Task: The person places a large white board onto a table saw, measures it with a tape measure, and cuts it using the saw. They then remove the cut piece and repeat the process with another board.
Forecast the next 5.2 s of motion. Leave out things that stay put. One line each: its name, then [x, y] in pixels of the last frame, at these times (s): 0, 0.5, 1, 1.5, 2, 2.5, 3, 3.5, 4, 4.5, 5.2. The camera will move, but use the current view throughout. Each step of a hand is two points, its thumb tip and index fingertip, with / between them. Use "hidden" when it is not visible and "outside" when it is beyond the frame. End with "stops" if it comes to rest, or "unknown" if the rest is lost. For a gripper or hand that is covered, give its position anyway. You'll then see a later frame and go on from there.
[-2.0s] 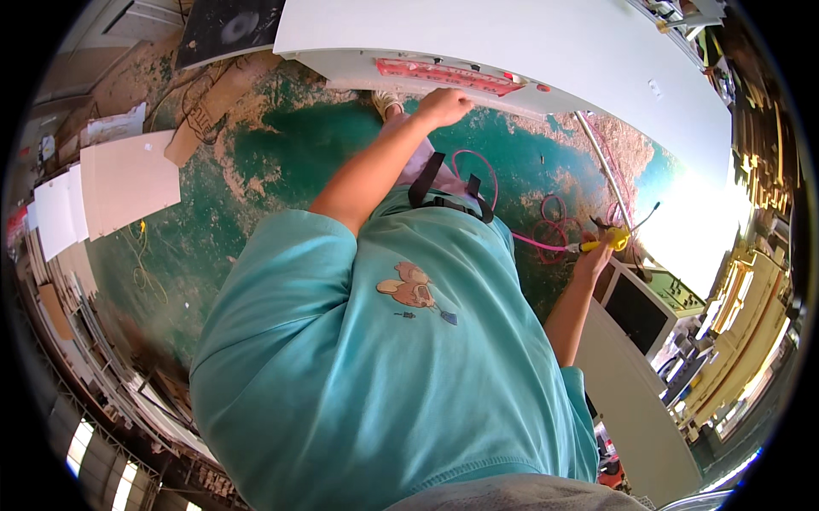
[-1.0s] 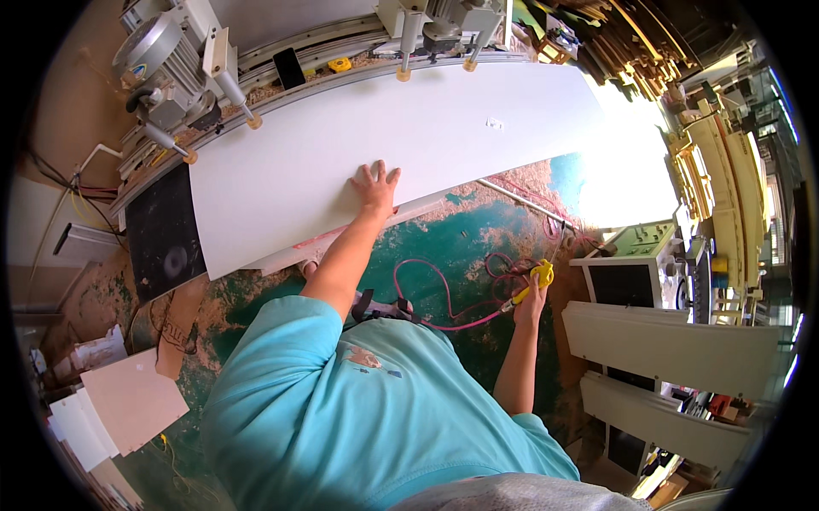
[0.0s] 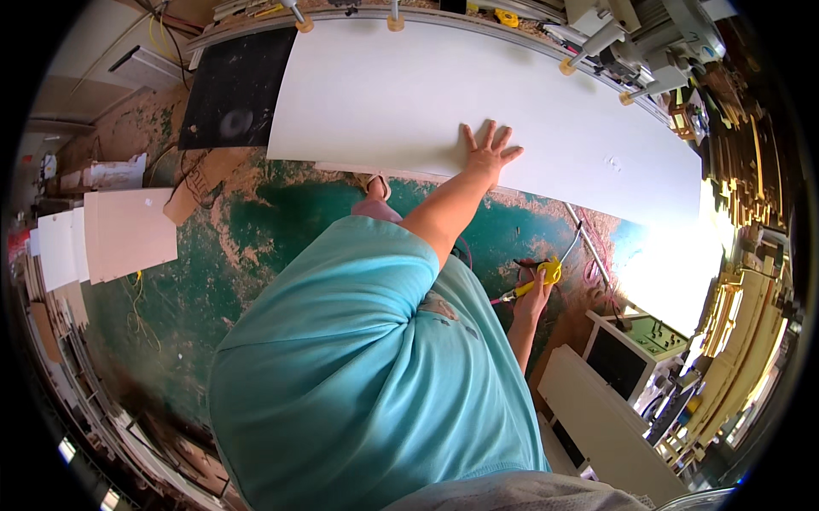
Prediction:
large white board: [493, 109] [493, 115] [491, 116] [493, 110] [504, 121] [507, 118] [496, 113] stops
yellow air blow gun with pink hose: [550, 271] [569, 256] [523, 295] [535, 284] [528, 265] [638, 326] [585, 362] [570, 331] [601, 305] [579, 429] [612, 342]
left hand: [483, 183]/[522, 149] [487, 176]/[525, 148] [482, 175]/[522, 148] [491, 169]/[518, 146] [486, 184]/[518, 155] [509, 191]/[547, 156] [509, 194]/[547, 158] [482, 186]/[507, 162] [531, 156]/[551, 123] [601, 114]/[627, 90] [449, 188]/[454, 175]
right hand: [544, 270]/[546, 260] [563, 255]/[565, 241] [518, 295]/[519, 285] [527, 286]/[527, 275] [520, 261]/[525, 253] [629, 330]/[639, 323] [576, 364]/[582, 349] [563, 334]/[566, 315] [595, 312]/[606, 300] [571, 426]/[586, 416] [606, 339]/[612, 333]

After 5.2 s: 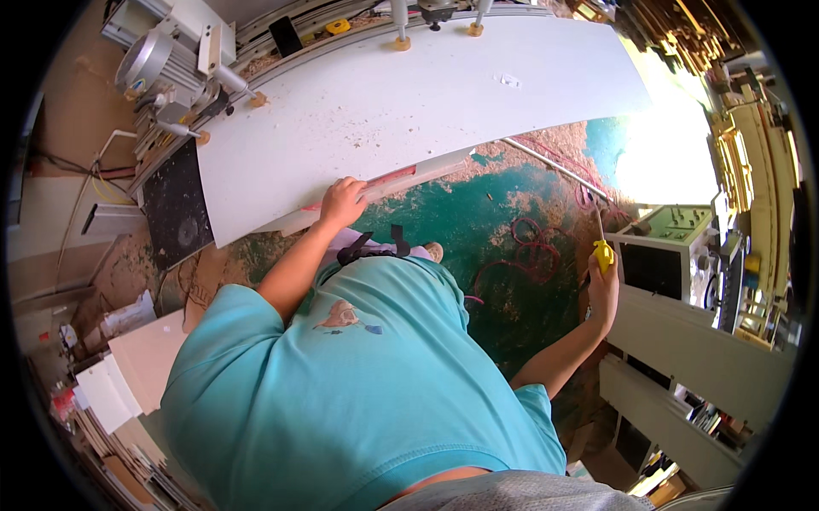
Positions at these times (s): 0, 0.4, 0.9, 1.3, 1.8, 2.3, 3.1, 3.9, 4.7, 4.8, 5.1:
large white board: [384, 115] [384, 115] [365, 114] [356, 121] [307, 149] [346, 150] [268, 153] stops
yellow air blow gun with pink hose: [603, 254] [448, 182] [429, 189] [566, 170] [454, 196] [562, 155] [445, 153] [338, 130] [294, 152] stops
left hand: [364, 198]/[363, 185] [305, 222]/[303, 221] [247, 224]/[255, 220] [214, 238]/[225, 237] [165, 280]/[173, 282] [260, 237]/[272, 243] [289, 218]/[300, 214] [301, 205]/[304, 204] [386, 172]/[389, 170] [386, 181]/[388, 182] [346, 236]/[348, 240]
right hand: [593, 254]/[599, 245] [448, 193]/[449, 183] [437, 197]/[441, 182] [554, 164]/[549, 174] [435, 201]/[443, 197] [547, 157]/[547, 164] [442, 165]/[445, 167] [353, 125]/[338, 116] [303, 141]/[292, 133] stops

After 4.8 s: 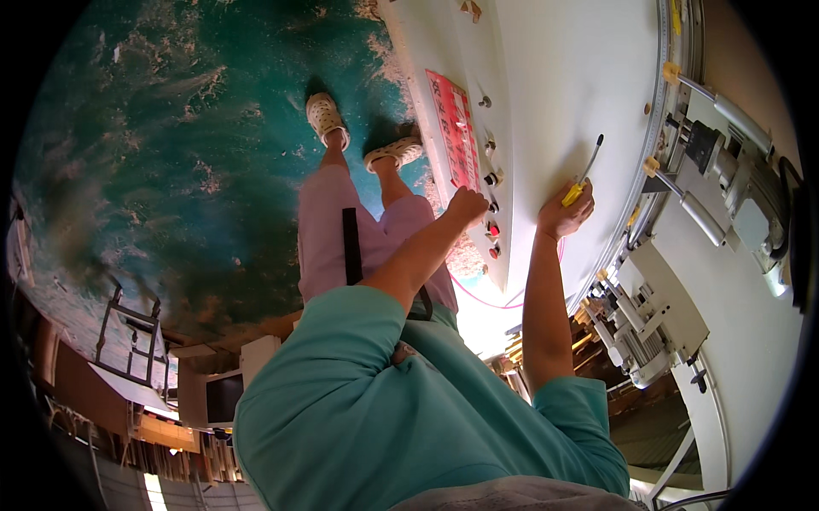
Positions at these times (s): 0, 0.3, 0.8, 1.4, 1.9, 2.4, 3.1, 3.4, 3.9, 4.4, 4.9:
yellow air blow gun with pink hose: [573, 194] [573, 185] [567, 182] [561, 176] [559, 176] [542, 201] [511, 329] [515, 348] [560, 278] stops
yellow and black tape measure: [633, 215] [633, 215] [633, 215] [633, 215] [633, 215] [633, 215] [631, 206] [628, 201] [595, 269] [545, 283] [596, 205]
left hand: [478, 211]/[476, 210] [413, 156]/[405, 153] [362, 157]/[355, 153] [234, 211]/[233, 210] [258, 162]/[257, 156] [491, 194]/[521, 189] [624, 210]/[632, 188] [619, 206]/[631, 186] [609, 261]/[599, 258] [536, 294]/[550, 273] [595, 224]/[592, 210]
right hand: [570, 181]/[586, 177] [568, 177]/[585, 172] [561, 177]/[580, 170] [555, 175]/[575, 163] [554, 173]/[573, 162] [533, 203]/[546, 185] [502, 327]/[504, 316] [509, 349]/[512, 340] [594, 294]/[593, 280] [543, 305]/[537, 299] [520, 322]/[515, 314]

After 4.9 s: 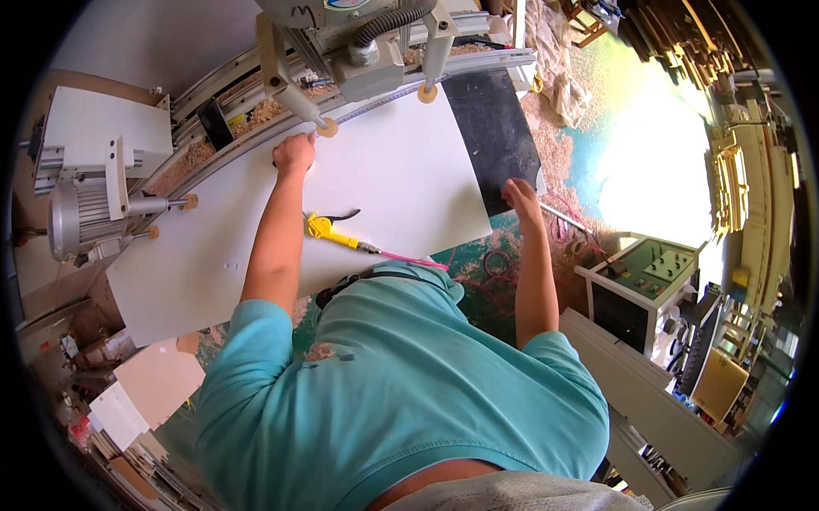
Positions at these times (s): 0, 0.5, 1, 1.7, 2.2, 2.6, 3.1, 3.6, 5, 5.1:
large white board: [275, 230] [278, 226] [277, 227] [251, 235] [251, 235] [230, 240] [237, 239] [238, 243] [228, 263] [228, 263]
yellow air blow gun with pink hose: [321, 227] [321, 227] [321, 227] [321, 227] [392, 221] [388, 305] [549, 408] [433, 404] [387, 441] [383, 439]
yellow and black tape measure: [287, 153] [275, 157] [276, 156] [283, 156] [239, 128] stops
left hand: [311, 135]/[302, 144] [296, 133]/[290, 143] [295, 130]/[288, 140] [308, 168]/[301, 137] [267, 207]/[257, 189] [246, 307]/[245, 271] [249, 303]/[247, 262] [282, 288]/[289, 252] [292, 257]/[297, 259] [289, 257]/[294, 261]
right hand: [511, 179]/[506, 180] [520, 179]/[494, 160] [517, 172]/[501, 152] [423, 180]/[424, 168] [410, 226]/[392, 197] [395, 310]/[393, 300] [551, 390]/[553, 388] [430, 391]/[433, 387] [379, 437]/[383, 430] [375, 435]/[379, 427]

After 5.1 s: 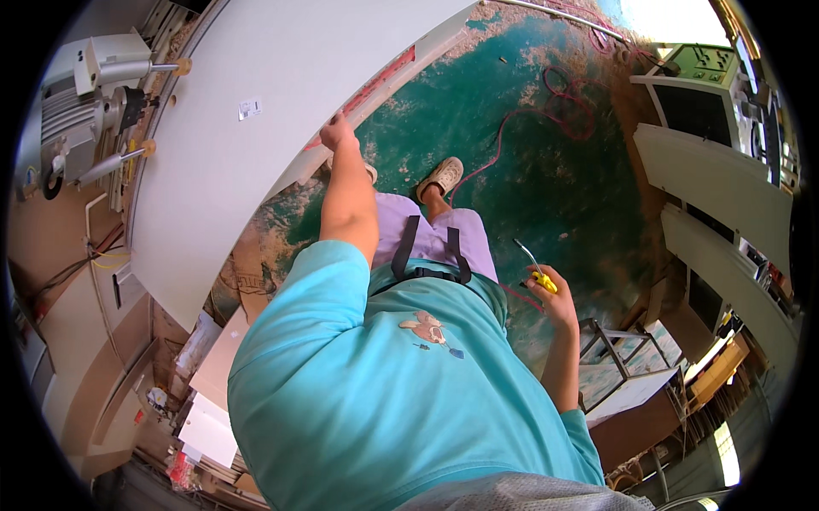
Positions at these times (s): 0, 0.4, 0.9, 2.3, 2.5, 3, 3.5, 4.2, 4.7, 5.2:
large white board: [246, 109] [246, 109] [246, 109] [246, 109] [246, 109] [246, 109] [266, 97] [222, 163] [182, 56] [148, 120]
yellow air blow gun with pink hose: [544, 281] [537, 280] [543, 249] [584, 271] [633, 250] [495, 156] [645, 48] [470, 168] [609, 6] [602, 21]
left hand: [329, 109]/[336, 115] [374, 86]/[366, 89] [407, 89]/[407, 97] [434, 83]/[437, 67] [369, 166]/[363, 156] [298, 170]/[294, 171] [285, 179]/[291, 175] [271, 208]/[269, 168] [87, 158]/[87, 136] [93, 136]/[79, 127]
right hand: [529, 283]/[529, 271] [522, 281]/[523, 269] [529, 247]/[527, 238] [564, 267]/[565, 258] [623, 236]/[623, 235] [483, 164]/[491, 152] [627, 44]/[635, 46] [461, 181]/[460, 165] [593, 7]/[590, 13] [259, 246]/[257, 229]

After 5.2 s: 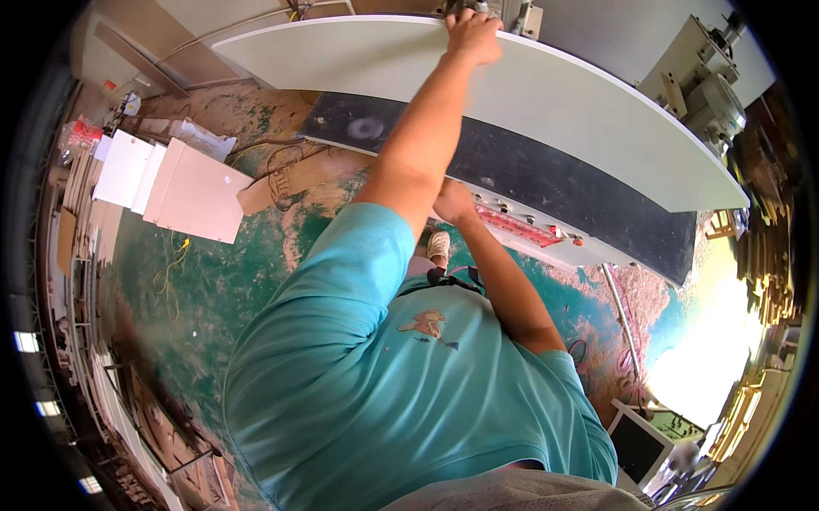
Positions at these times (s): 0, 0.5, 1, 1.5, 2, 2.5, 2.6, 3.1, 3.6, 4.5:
large white board: [493, 79] [510, 111] [496, 210] [509, 220] [496, 205] [496, 245] [505, 270] [491, 357] [633, 505] outside
yellow air blow gun with pink hose: [656, 315] [645, 319] [588, 312] [688, 231] [685, 203] [685, 203] [685, 203] [685, 203] hidden hidden
left hand: [491, 39]/[494, 23] [394, 57]/[350, 71] [371, 209]/[385, 209] [372, 211]/[373, 213] [370, 234]/[377, 235] [341, 224]/[354, 228] [362, 201]/[372, 206] [433, 274]/[455, 254] [610, 492]/[633, 468] unknown
right hand: [423, 191]/[428, 185] [636, 316]/[632, 321] [572, 326]/[574, 322] [689, 235]/[686, 230] [604, 165]/[606, 166] [532, 161]/[546, 184] [547, 197]/[559, 219] [488, 475]/[525, 434] outside outside

